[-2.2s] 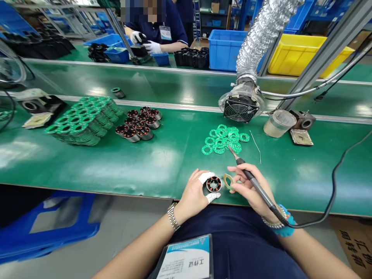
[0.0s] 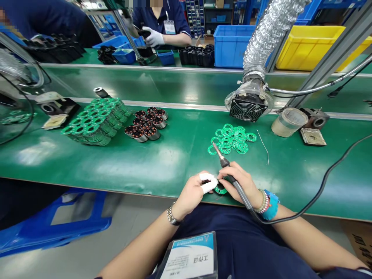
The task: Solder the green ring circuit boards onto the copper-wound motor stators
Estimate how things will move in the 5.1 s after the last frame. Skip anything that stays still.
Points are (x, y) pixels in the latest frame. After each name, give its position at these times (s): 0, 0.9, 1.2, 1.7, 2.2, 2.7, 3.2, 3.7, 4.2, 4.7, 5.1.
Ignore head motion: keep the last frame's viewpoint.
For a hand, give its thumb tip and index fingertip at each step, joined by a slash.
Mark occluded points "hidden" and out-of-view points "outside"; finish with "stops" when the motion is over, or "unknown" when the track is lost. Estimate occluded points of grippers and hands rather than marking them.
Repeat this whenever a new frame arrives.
soldering iron: (232, 179) (262, 198) (260, 198) (253, 190) (239, 188) (240, 190) (229, 187) (230, 186) (264, 201) (262, 201) (259, 194)
left hand: (218, 184)/(218, 185) (215, 181)/(213, 184) (214, 181)/(214, 184) (214, 181)/(213, 184) (213, 198)/(213, 192) (219, 197)/(218, 195) (219, 189)/(216, 190) (218, 187)/(216, 188) stops
right hand: (223, 181)/(219, 176) (242, 193)/(235, 188) (241, 194)/(234, 188) (236, 187)/(229, 180) (226, 194)/(224, 179) (226, 195)/(225, 180) (219, 182)/(212, 177) (223, 184)/(217, 178) (245, 197)/(235, 191) (243, 198)/(233, 192) (244, 191)/(237, 184)

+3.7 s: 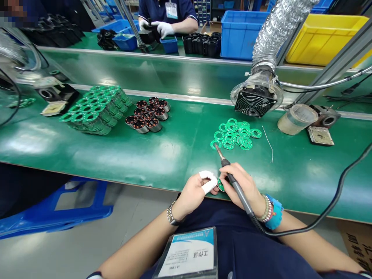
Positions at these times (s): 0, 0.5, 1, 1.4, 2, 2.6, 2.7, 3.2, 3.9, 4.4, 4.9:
soldering iron: (234, 183) (270, 200) (267, 200) (264, 192) (242, 185) (234, 187) (234, 187) (259, 202) (267, 208) (278, 209) (323, 143)
right hand: (226, 180)/(220, 174) (249, 195)/(239, 188) (246, 195)/(237, 189) (248, 189)/(241, 181) (227, 193)/(228, 177) (226, 184)/(219, 181) (224, 185)/(218, 183) (241, 196)/(234, 186) (246, 201)/(234, 197) (257, 201)/(246, 196) (312, 138)/(307, 126)

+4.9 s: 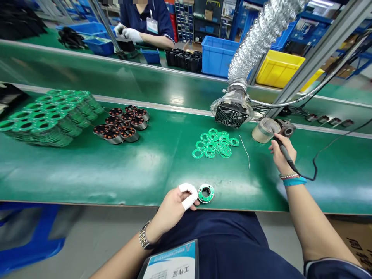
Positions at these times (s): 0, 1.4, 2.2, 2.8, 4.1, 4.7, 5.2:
soldering iron: (283, 150) (232, 192) (226, 194) (225, 194) (224, 196) stops
left hand: (200, 196)/(197, 198) (205, 200)/(202, 183) (204, 204)/(203, 183) (192, 198)/(197, 197) (204, 195)/(199, 198) (200, 189)/(198, 194) (192, 195)/(197, 191)
right hand: (275, 145)/(271, 136) (215, 195)/(218, 182) (211, 198)/(211, 185) (210, 199)/(210, 186) (211, 199)/(210, 188) (210, 198)/(209, 185) (208, 199)/(206, 187)

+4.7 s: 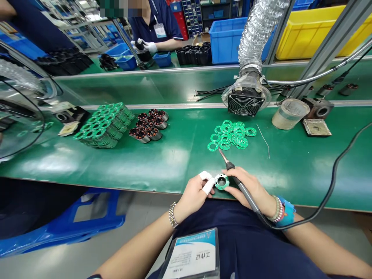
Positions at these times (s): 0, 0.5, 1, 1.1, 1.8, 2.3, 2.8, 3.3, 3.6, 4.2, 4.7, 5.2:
soldering iron: (241, 185) (238, 187) (237, 185) (237, 185) (237, 187) (236, 187) (244, 185) (239, 186) (240, 186) (239, 187) (240, 188) (255, 169)
copper-wound motor stator: (221, 183) (217, 181) (216, 178) (218, 178) (223, 178) (222, 178) (222, 181) (220, 180) (221, 178) (224, 176) (227, 174) (224, 170)
green ring circuit board: (221, 181) (217, 179) (216, 177) (218, 176) (223, 177) (222, 177) (222, 179) (220, 178) (221, 177) (224, 174) (227, 172) (226, 168)
left hand: (215, 180)/(214, 184) (208, 185)/(213, 181) (213, 179)/(212, 184) (212, 182)/(213, 182) (216, 180)/(214, 186) (218, 180)/(215, 185) (216, 182)/(215, 185) (215, 182)/(215, 182) (212, 182)/(213, 183) (212, 185)/(213, 183) (221, 178)/(215, 185) (229, 194)/(227, 172)
right hand: (226, 188)/(223, 175) (223, 189)/(221, 178) (223, 189)/(221, 178) (223, 190)/(221, 178) (224, 189)/(222, 178) (224, 190)/(221, 179) (228, 187)/(225, 173) (226, 187)/(223, 176) (226, 187)/(223, 177) (226, 187)/(223, 177) (226, 187)/(223, 178) (239, 174)/(240, 162)

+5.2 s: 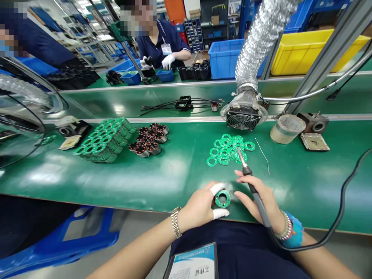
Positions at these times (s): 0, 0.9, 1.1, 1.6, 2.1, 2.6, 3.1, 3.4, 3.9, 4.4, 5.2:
soldering iron: (254, 190) hidden hidden hidden (262, 157) (250, 160) (251, 177) (248, 180) (242, 204) (239, 203) (269, 210)
copper-wound motor stator: (221, 200) (161, 134) (148, 120) stops
green ring circuit board: (223, 198) (160, 132) (147, 118) stops
copper-wound motor stator: (155, 149) (155, 149) (155, 149) (155, 149) (156, 147) (191, 178) (207, 195) (207, 196) (209, 199) (215, 210) (211, 200)
green ring circuit board: hidden hidden hidden hidden hidden hidden (241, 177) (239, 176) (231, 199) (228, 197) (232, 196)
left hand: (228, 216)/(226, 190) (197, 108)/(190, 101) (208, 110)/(208, 103) (202, 109)/(200, 102) (161, 149)/(156, 146) (199, 188)/(195, 182) (205, 209)/(203, 182) (210, 206)/(210, 186) (215, 210)/(210, 190) (221, 217)/(219, 200) (216, 208)/(218, 193)

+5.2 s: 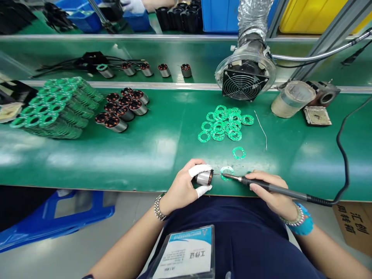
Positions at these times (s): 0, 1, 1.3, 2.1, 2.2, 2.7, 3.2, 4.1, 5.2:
soldering iron: (267, 186) (266, 186) (271, 183) (281, 166) (263, 180) (256, 171) (245, 180) (230, 174) (240, 173)
copper-wound motor stator: (204, 177) (204, 177) (204, 177) (204, 175) (205, 174) (214, 176) stops
green ring circuit board: (227, 173) (227, 173) (227, 173) (229, 172) (232, 172) (229, 174) (223, 185) (213, 175) (215, 175)
right hand: (250, 183)/(244, 180) (250, 183)/(245, 179) (257, 182)/(252, 176) (264, 164)/(260, 155) (252, 180)/(244, 173) (234, 178)/(236, 160) (227, 199)/(221, 176) (218, 185)/(209, 168) (227, 169)/(221, 161)

